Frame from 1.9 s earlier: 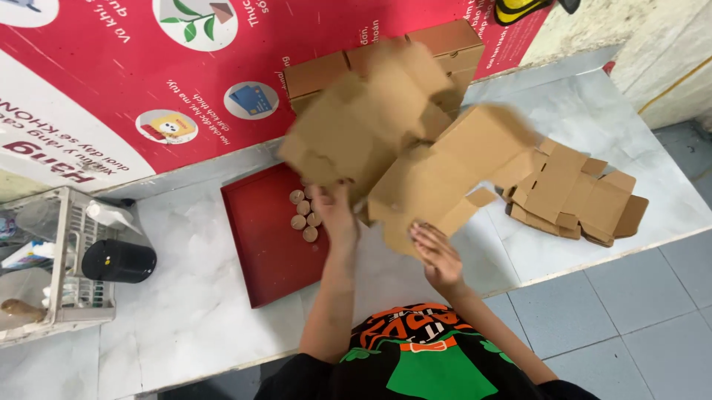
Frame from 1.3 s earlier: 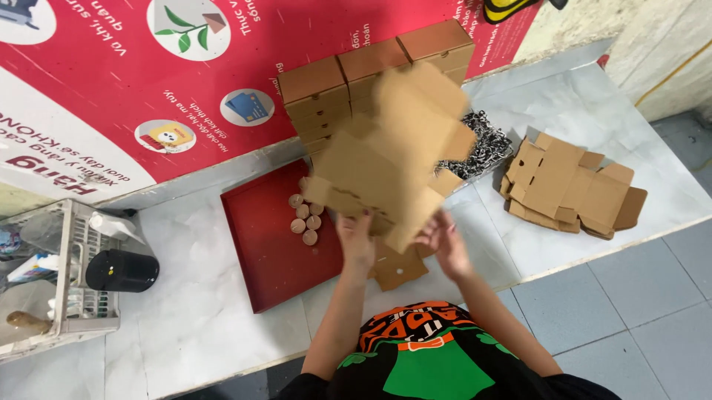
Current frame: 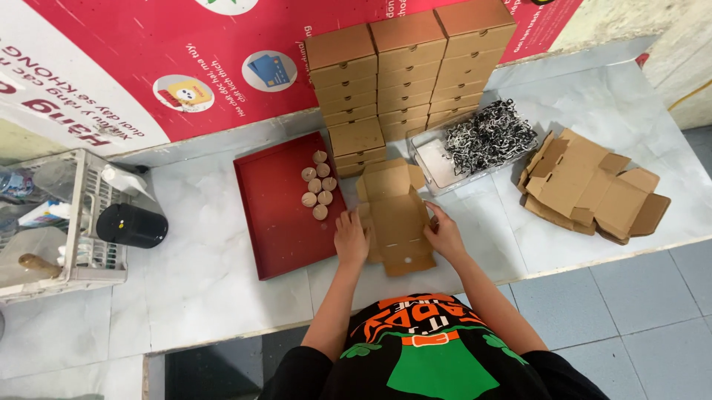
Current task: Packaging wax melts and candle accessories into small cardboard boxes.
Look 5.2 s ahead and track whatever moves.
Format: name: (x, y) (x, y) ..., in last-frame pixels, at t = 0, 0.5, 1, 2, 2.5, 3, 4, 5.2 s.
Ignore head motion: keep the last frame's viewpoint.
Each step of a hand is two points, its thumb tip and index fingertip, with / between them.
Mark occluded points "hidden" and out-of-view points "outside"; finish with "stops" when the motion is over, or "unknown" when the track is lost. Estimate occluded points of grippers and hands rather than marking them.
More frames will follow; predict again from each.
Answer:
small folding cardboard box: (397, 219) (394, 219) (394, 224) (390, 206) (393, 206) (419, 197) (426, 171) (426, 171)
clear plastic tray of shredded paper: (473, 147) (473, 147) (473, 147) (473, 147) (481, 154) (496, 170) (496, 177) (499, 176)
left hand: (369, 230)/(356, 209) (374, 273)/(386, 209) (375, 280)/(389, 211) (381, 245)/(378, 237) (385, 245)/(386, 211) (398, 234)/(409, 202) (492, 186)/(490, 158) (506, 202)/(506, 183)
right hand: (426, 228)/(427, 201) (428, 237)/(419, 202) (416, 248)/(413, 204) (412, 235)/(413, 227) (455, 199)/(464, 199) (483, 225)/(474, 216) (491, 221)/(478, 209) (512, 174)/(512, 167)

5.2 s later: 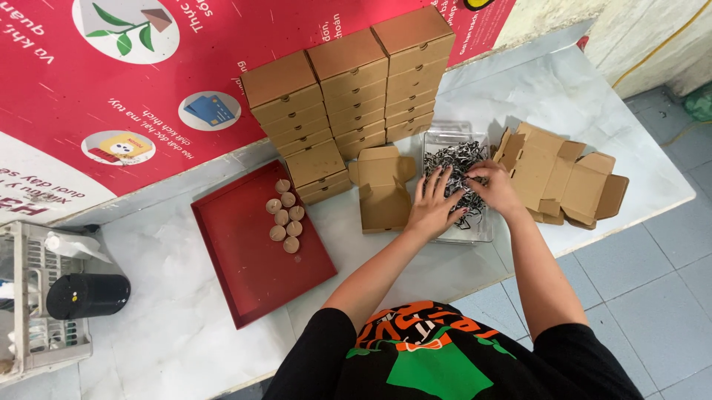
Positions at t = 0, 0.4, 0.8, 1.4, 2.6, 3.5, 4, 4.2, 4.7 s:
tuft of black paper shreds: hidden hidden hidden hidden (449, 170) (373, 180) (376, 202) (377, 211) (376, 211)
left hand: (466, 211)/(463, 192) (461, 202)/(447, 190) (461, 190)/(449, 182) (445, 162)/(446, 156) (450, 168)/(453, 162) (366, 159)/(371, 155) (374, 188)/(375, 185) (378, 215)/(376, 207) (442, 207)/(438, 184)
right hand: (468, 182)/(467, 174) (482, 171)/(481, 168) (498, 161)/(497, 159) (493, 174)/(491, 169) (443, 191)/(456, 164) (453, 192)/(450, 182) (480, 182)/(469, 166) (480, 202)/(463, 194) (461, 184)/(461, 176)

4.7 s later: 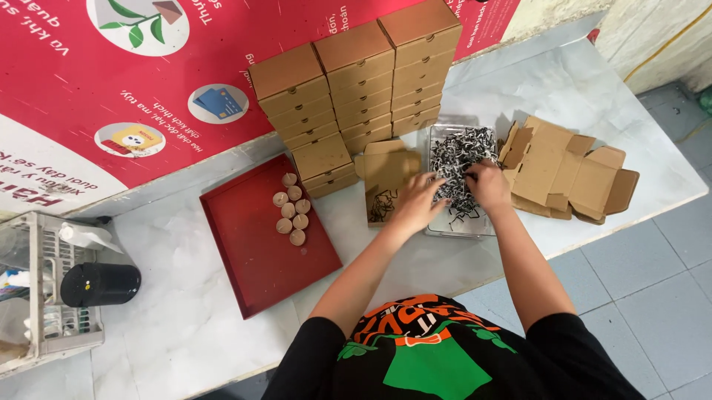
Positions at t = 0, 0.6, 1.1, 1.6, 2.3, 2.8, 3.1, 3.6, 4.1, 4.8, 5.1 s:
left hand: (448, 201)/(444, 179) (457, 198)/(450, 191) (464, 170)/(459, 144) (457, 166)/(462, 160) (444, 162)/(446, 155) (451, 172)/(452, 168) (433, 175)/(433, 172) (468, 176)/(475, 163) (469, 176)/(473, 169) (436, 149)/(444, 143) (414, 151)/(421, 145)
right hand: (467, 179)/(467, 171) (501, 164)/(499, 159) (491, 164)/(488, 158) (487, 180)/(486, 171) (510, 176)/(505, 169) (518, 171)/(516, 165) (542, 165)/(543, 156) (501, 177)/(498, 168) (492, 175)/(492, 159) (459, 191)/(460, 200) (459, 199)/(466, 181)

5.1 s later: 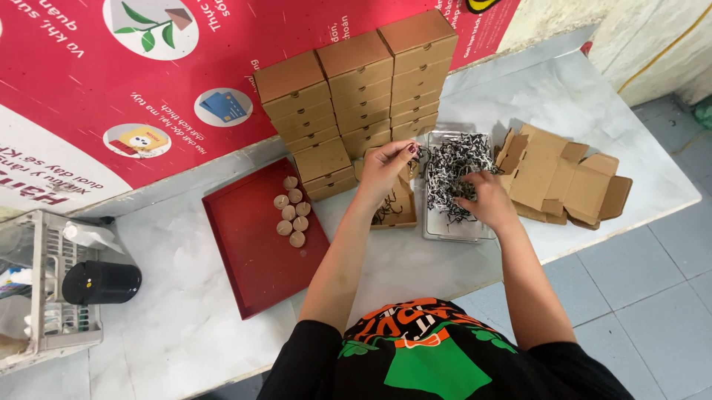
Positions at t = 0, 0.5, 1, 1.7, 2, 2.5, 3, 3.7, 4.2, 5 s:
left hand: (412, 150)/(418, 145) (407, 162)/(413, 156) (373, 171)/(376, 165) (388, 211)/(384, 202) (422, 213)/(424, 207) (441, 194)/(453, 185) (437, 191)/(437, 194) (469, 190)/(449, 154) (453, 180)/(456, 175) (443, 184)/(447, 180)
right hand: (456, 200)/(463, 181) (411, 196)/(410, 188) (485, 187)/(484, 187) (469, 203)/(464, 195) (462, 195)/(455, 182) (464, 194)/(458, 185) (462, 195)/(463, 190) (491, 171)/(488, 166) (475, 181)/(475, 176) (464, 197)/(462, 194)

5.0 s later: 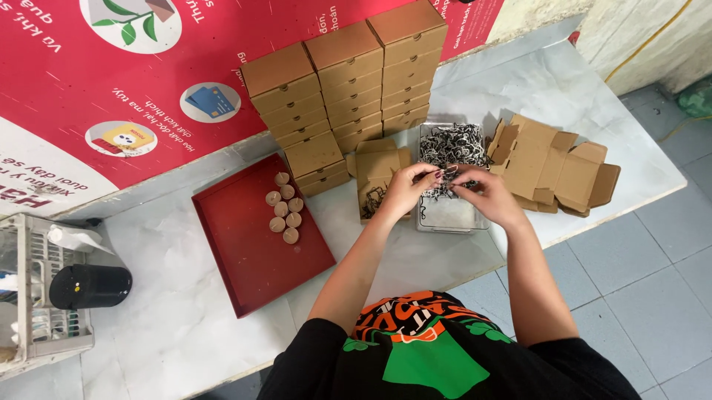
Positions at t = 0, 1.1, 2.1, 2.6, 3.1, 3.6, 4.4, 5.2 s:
left hand: (437, 175)/(441, 171) (436, 171)/(440, 174) (451, 196)/(456, 186) (362, 189)/(364, 181) (365, 212)/(367, 203) (392, 220)/(392, 211) (399, 204)/(401, 194) (424, 181)/(427, 172)
right hand: (458, 188)/(456, 184) (475, 171)/(470, 168) (512, 119)/(511, 123) (406, 179)/(401, 182) (424, 186)/(417, 180) (433, 200)/(433, 196) (458, 185)/(455, 181) (448, 178)/(443, 175)

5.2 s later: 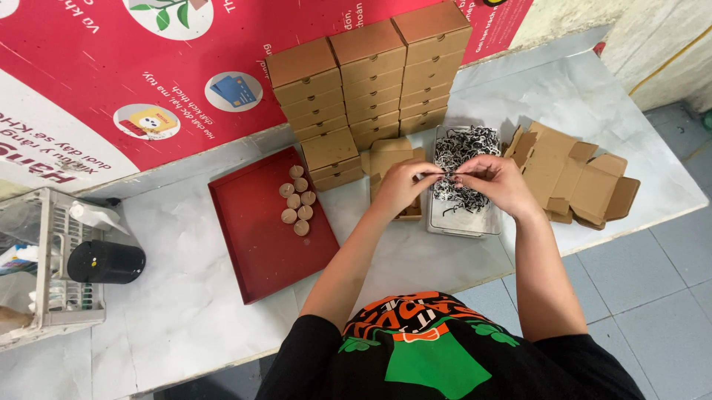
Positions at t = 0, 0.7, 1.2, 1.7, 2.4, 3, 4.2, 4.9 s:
left hand: (438, 178)/(441, 170) (399, 190)/(401, 186) (392, 195)/(395, 192) (390, 206)/(396, 200) (447, 205)/(449, 202) (466, 184)/(468, 165) stops
right hand: (462, 177)/(458, 173) (444, 191)/(440, 180) (471, 170)/(467, 171) (535, 159)/(532, 162) (466, 183)/(466, 166) (467, 211)/(457, 205) (472, 201)/(466, 192) (467, 206)/(459, 190)

